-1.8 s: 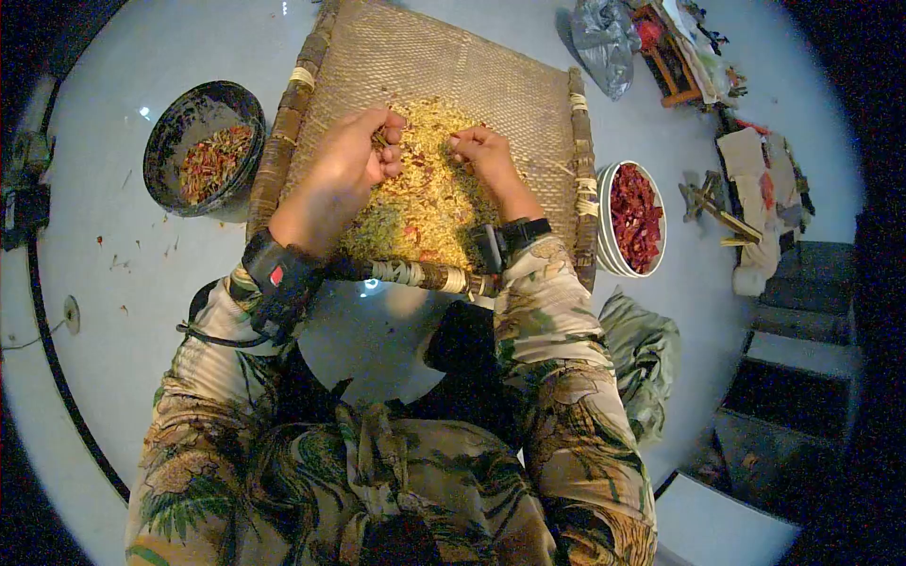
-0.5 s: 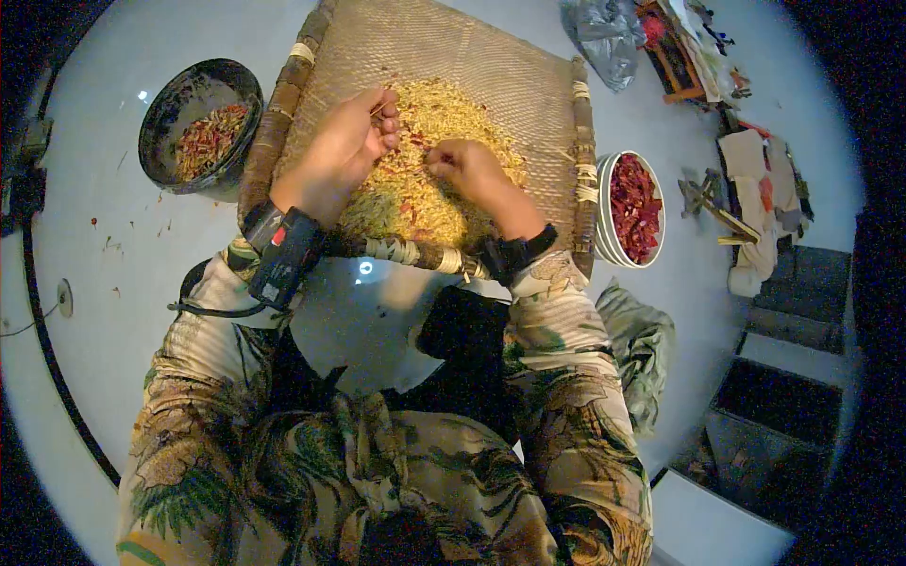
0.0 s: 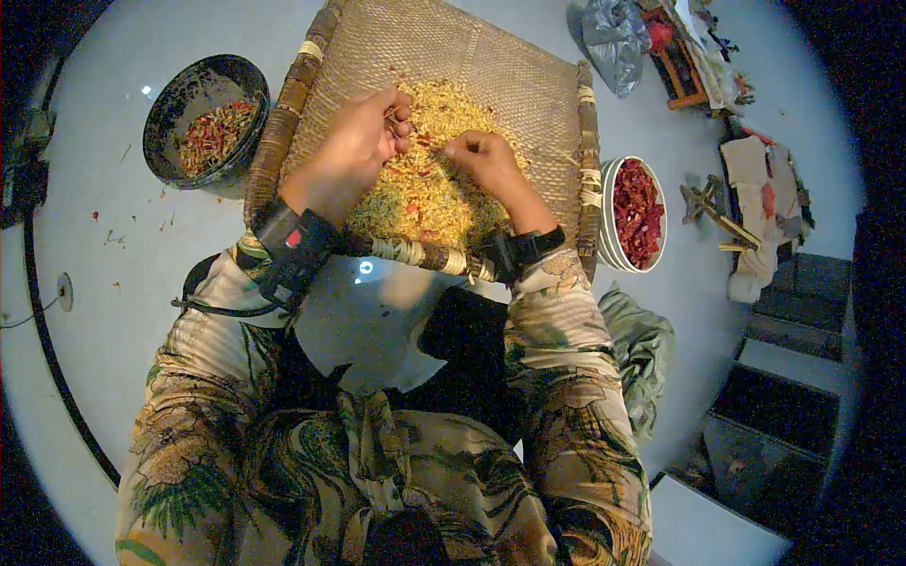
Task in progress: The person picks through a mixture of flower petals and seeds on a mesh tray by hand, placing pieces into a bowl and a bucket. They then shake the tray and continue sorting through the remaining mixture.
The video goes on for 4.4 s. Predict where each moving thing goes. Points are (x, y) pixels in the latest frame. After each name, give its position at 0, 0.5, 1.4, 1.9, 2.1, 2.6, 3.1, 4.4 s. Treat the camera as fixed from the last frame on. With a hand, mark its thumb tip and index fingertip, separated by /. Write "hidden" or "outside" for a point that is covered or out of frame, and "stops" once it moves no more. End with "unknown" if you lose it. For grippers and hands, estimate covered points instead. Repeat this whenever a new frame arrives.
bunch of dried chili stems: (391, 122) (404, 134) (393, 125) (393, 126) (405, 140) (355, 92) (332, 81) (348, 77)
left hand: (396, 93)/(406, 102) (404, 102)/(418, 116) (389, 96)/(403, 108) (391, 97)/(404, 106) (399, 102)/(412, 118) (360, 60)/(367, 70) (333, 50)/(342, 59) (350, 50)/(358, 57)
right hand: (448, 149)/(452, 153) (445, 174)/(445, 162) (429, 178)/(430, 171) (457, 141)/(463, 140) (459, 126)/(458, 124) (416, 222)/(404, 215) (432, 151)/(426, 132) (463, 241)/(468, 239)

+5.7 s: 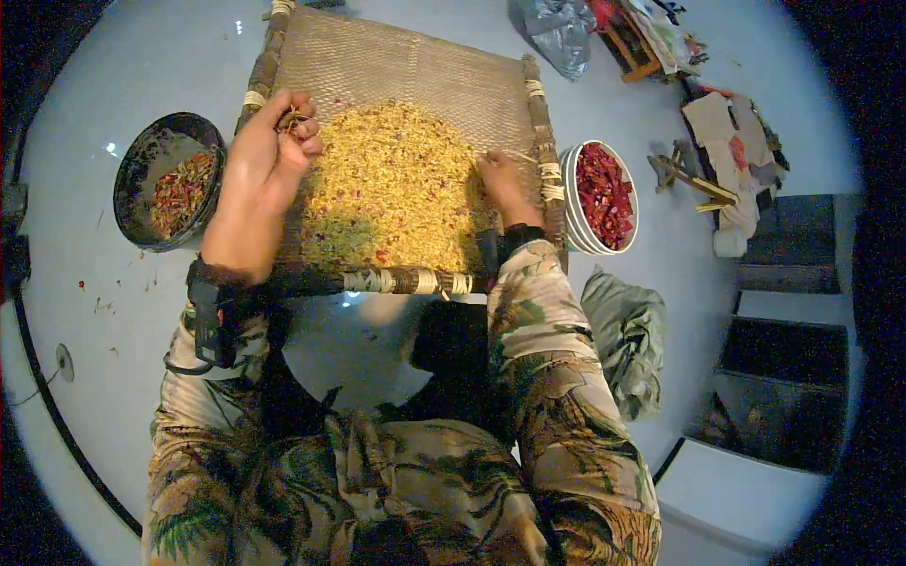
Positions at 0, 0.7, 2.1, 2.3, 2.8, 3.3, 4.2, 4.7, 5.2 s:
bunch of dried chili stems: (292, 122) (288, 116) (319, 134) (325, 136) (271, 117) (272, 105) (283, 105) (280, 108) (291, 110)
pile of yellow seeds with red flakes: (391, 188) (374, 180) (362, 190) (362, 190) (377, 180) (376, 181) (388, 172) stops
left hand: (287, 92)/(300, 99) (287, 84)/(292, 90) (299, 102)/(321, 109) (300, 100)/(328, 111) (261, 85)/(270, 91) (264, 75)/(277, 80) (280, 76)/(293, 83) (274, 79)/(288, 85) (288, 80)/(296, 86)
right hand: (472, 158)/(487, 153) (384, 168)/(382, 143) (366, 101)/(363, 101) (360, 98)/(350, 93) (311, 177)/(304, 161) (377, 136)/(386, 126) (322, 173)/(328, 142) (382, 174)/(381, 155) (427, 125)/(431, 116)

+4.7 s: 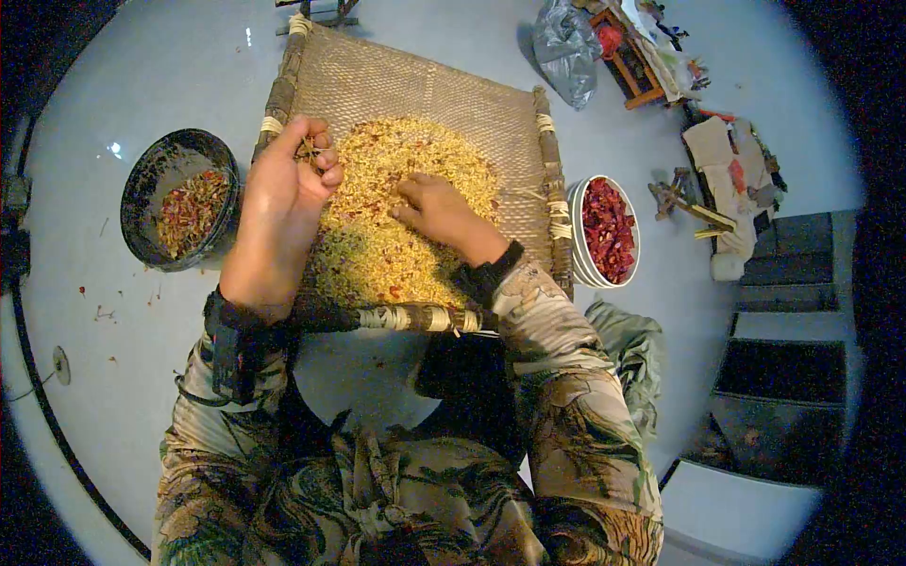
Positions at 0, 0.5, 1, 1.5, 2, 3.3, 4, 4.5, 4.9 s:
bunch of dried chili stems: (309, 150) (319, 152) (319, 152) (324, 159) (332, 169) (360, 197) (365, 191) (174, 209) hidden
left hand: (303, 118)/(317, 125) (317, 120)/(325, 127) (320, 120)/(329, 128) (324, 132)/(336, 142) (333, 139)/(342, 147) (355, 163)/(366, 174) (333, 153)/(369, 166) (142, 157)/(172, 160) (184, 158)/(193, 146)
right hand: (400, 213)/(399, 192) (443, 162)/(446, 152) (498, 159)/(501, 165) (494, 172)/(499, 172) (481, 161)/(475, 166) (443, 171)/(435, 148) (463, 176)/(446, 161) (482, 182)/(468, 176) (401, 219)/(389, 218)

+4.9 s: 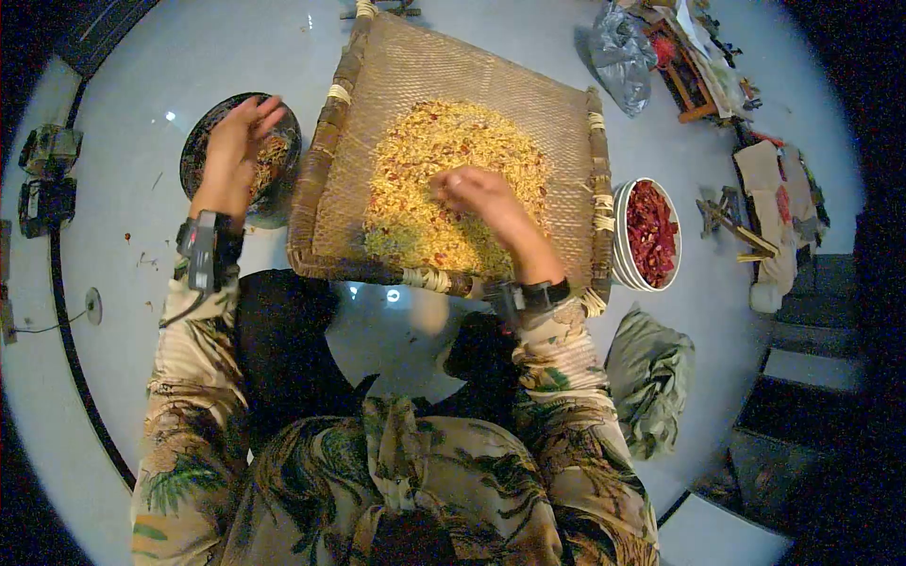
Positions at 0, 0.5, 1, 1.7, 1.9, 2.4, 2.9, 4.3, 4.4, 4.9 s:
left hand: (255, 108)/(264, 100) (359, 106)/(373, 103) (343, 93)/(356, 90) (347, 103)/(362, 93) (346, 98)/(359, 95) (365, 105)/(378, 100) (385, 112)/(399, 111) (398, 128)/(412, 131) (379, 115)/(393, 118) (346, 100)/(363, 98)
right hand: (452, 181)/(441, 182) (364, 232)/(357, 219) (481, 152)/(490, 137) (381, 168)/(377, 159) (424, 154)/(422, 146) (507, 165)/(510, 161) (502, 170)/(508, 167) (490, 162)/(496, 154) (484, 175)/(489, 164) (443, 221)/(425, 208)

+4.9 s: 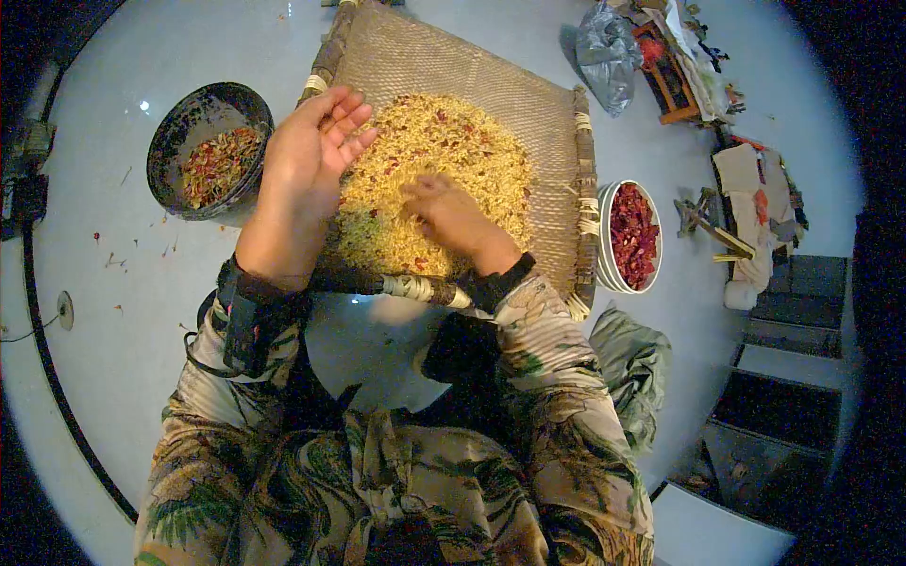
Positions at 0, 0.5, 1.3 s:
right hand: (426, 225)/(407, 211) (506, 195)/(526, 179) (496, 257)/(515, 255)

